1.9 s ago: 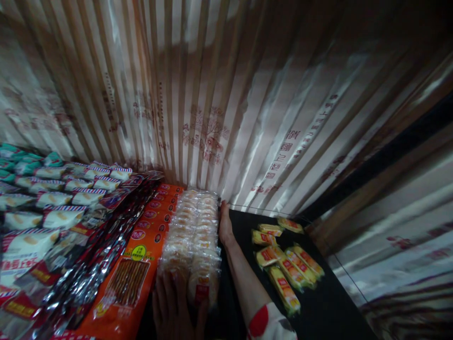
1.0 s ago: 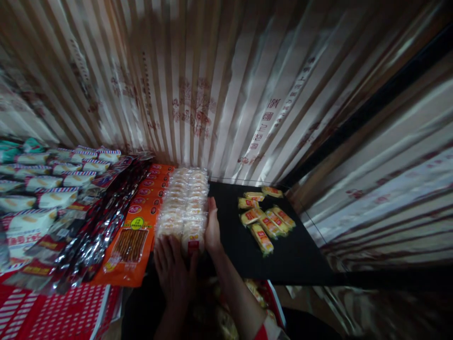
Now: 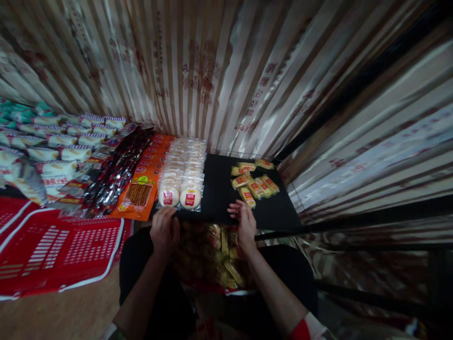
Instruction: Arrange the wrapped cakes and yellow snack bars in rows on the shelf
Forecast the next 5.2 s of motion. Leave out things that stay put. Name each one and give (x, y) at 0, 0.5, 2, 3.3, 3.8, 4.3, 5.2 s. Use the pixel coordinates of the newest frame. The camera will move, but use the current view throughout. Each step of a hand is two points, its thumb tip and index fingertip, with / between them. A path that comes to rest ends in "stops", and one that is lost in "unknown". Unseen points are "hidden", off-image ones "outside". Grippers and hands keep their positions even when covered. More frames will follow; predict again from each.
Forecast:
yellow snack bar with red label: (241, 180) (241, 180) (246, 182) (220, 151) (212, 148) stops
left hand: (175, 219)/(176, 211) (182, 228)/(185, 221) (225, 217)/(234, 209) unknown
right hand: (244, 206)/(236, 202) (261, 216)/(251, 212) (256, 177)/(254, 170) (220, 154)/(219, 151) (213, 151)/(214, 148) (214, 152)/(214, 149) (256, 166)/(253, 160)

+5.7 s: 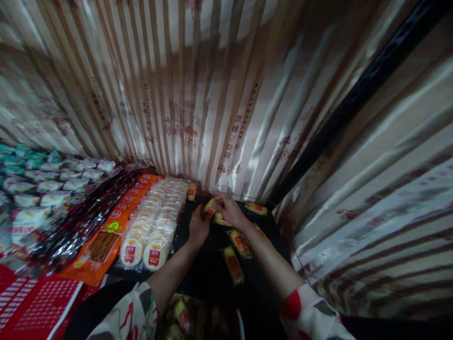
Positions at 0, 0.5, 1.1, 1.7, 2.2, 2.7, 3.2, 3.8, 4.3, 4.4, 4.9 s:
yellow snack bar with red label: (211, 207) (203, 197) (201, 191) stops
yellow snack bar with red label: (222, 219) (222, 219) (222, 219) (222, 219) (222, 219) (223, 216) (214, 204) (209, 192) stops
left hand: (206, 217)/(201, 206) (199, 206)/(198, 200) (198, 203)/(197, 195) (197, 204)/(197, 195) (212, 220)/(215, 210) (215, 224)/(215, 217) (210, 217)/(209, 210) (203, 211)/(204, 198) (201, 213)/(203, 199) (201, 214)/(204, 200) (206, 220)/(211, 211)
right hand: (213, 206)/(211, 194) (203, 201)/(204, 196) (202, 191)/(203, 190) (201, 191)/(203, 190) (225, 206)/(222, 202) (228, 214)/(231, 206) (215, 207)/(221, 197) (212, 195)/(213, 189) (211, 194)/(212, 191) (210, 194)/(212, 191) (249, 204)/(246, 203)

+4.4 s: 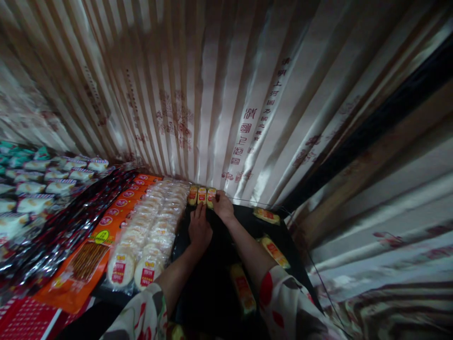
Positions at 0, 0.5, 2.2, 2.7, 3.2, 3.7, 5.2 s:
yellow snack bar with red label: (266, 215) (271, 208) (190, 198) (189, 198) stops
yellow snack bar with red label: (243, 289) (243, 289) (243, 289) (243, 289) (243, 289) (243, 289) (220, 301)
left hand: (203, 222)/(206, 205) (209, 231)/(214, 220) (193, 213)/(192, 203) (192, 212)/(192, 203) (193, 212)/(194, 204) (197, 219)/(198, 212) (213, 304)/(208, 296)
right hand: (214, 198)/(215, 194) (258, 211)/(255, 210) (196, 200)/(197, 198) (196, 202)/(195, 200) (197, 204)/(192, 203) (218, 216)/(212, 210) (233, 310)/(226, 285)

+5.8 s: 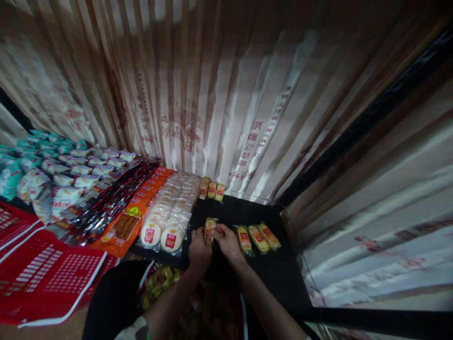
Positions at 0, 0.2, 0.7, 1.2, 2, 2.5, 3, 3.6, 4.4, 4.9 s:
yellow snack bar with red label: (210, 230) (206, 212) (203, 193) (203, 191) (203, 192) stops
yellow snack bar with red label: (244, 239) (244, 239) (244, 239) (244, 239) (244, 239) (242, 231) (233, 247) (224, 238) (206, 205) (202, 195)
left hand: (207, 236)/(206, 230) (206, 224)/(204, 214) unknown
right hand: (213, 231)/(210, 228) (210, 212)/(209, 212) (206, 197)/(207, 195) (205, 195)/(207, 193) (209, 199)/(208, 195) (242, 226)/(240, 221) (244, 260)/(233, 250) (236, 243)/(240, 234) (210, 208)/(210, 200) (205, 200)/(205, 195)

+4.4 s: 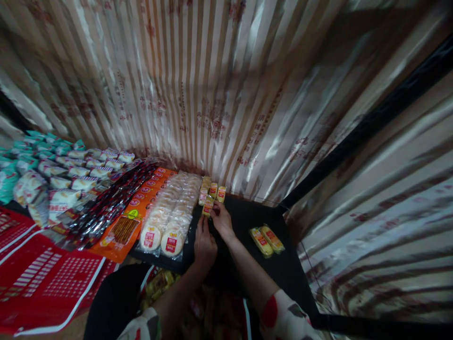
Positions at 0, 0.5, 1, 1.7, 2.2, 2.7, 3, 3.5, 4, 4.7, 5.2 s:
yellow snack bar with red label: (207, 207) (203, 196) (204, 194) (203, 193) (204, 193) (203, 193) (204, 197) stops
yellow snack bar with red label: (261, 242) (261, 242) (261, 242) (261, 242) (261, 242) (261, 242) (261, 242) (254, 247) (222, 245) (202, 202) (202, 203)
left hand: (208, 236)/(207, 218) (203, 221)/(203, 207) (207, 216)/(204, 204) (207, 215)/(204, 203) (208, 216)/(205, 203) (208, 216)/(205, 203) (207, 216)/(204, 203) (227, 248)/(236, 239) (212, 250)/(216, 243) (203, 217)/(203, 209) (206, 219)/(206, 208)
right hand: (211, 210)/(211, 202) (206, 202)/(206, 196) (206, 200)/(205, 194) (205, 200)/(206, 195) (221, 190)/(221, 184) (212, 193)/(208, 190) (239, 212)/(237, 207) (257, 253)/(257, 245) (224, 248)/(225, 245) (206, 207)/(207, 197) (209, 206)/(207, 195)

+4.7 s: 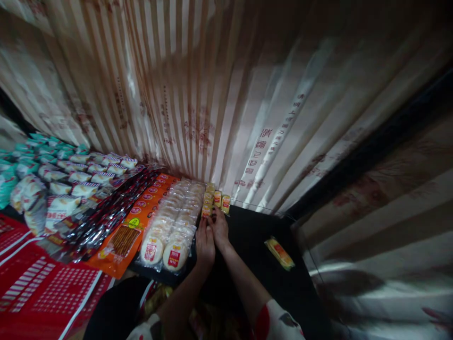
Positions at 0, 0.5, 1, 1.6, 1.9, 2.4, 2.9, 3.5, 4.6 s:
yellow snack bar with red label: (280, 253) (280, 253) (280, 253) (280, 253) (280, 253) (280, 253) (276, 253) (236, 270) (204, 217)
left hand: (207, 228)/(206, 219) (210, 230)/(210, 218) (212, 230)/(209, 218) (212, 231)/(208, 218) (213, 230)/(208, 218) (212, 230)/(208, 218) (213, 232)/(212, 223) (235, 273)/(236, 261) (206, 245)/(206, 227)
right hand: (209, 217)/(211, 206) (213, 216)/(211, 204) (213, 193)/(208, 191) (210, 190)/(206, 188) (210, 189)/(207, 190) (220, 197)/(215, 194) (275, 257)/(276, 247) (244, 278)/(231, 257) (210, 222)/(209, 213)

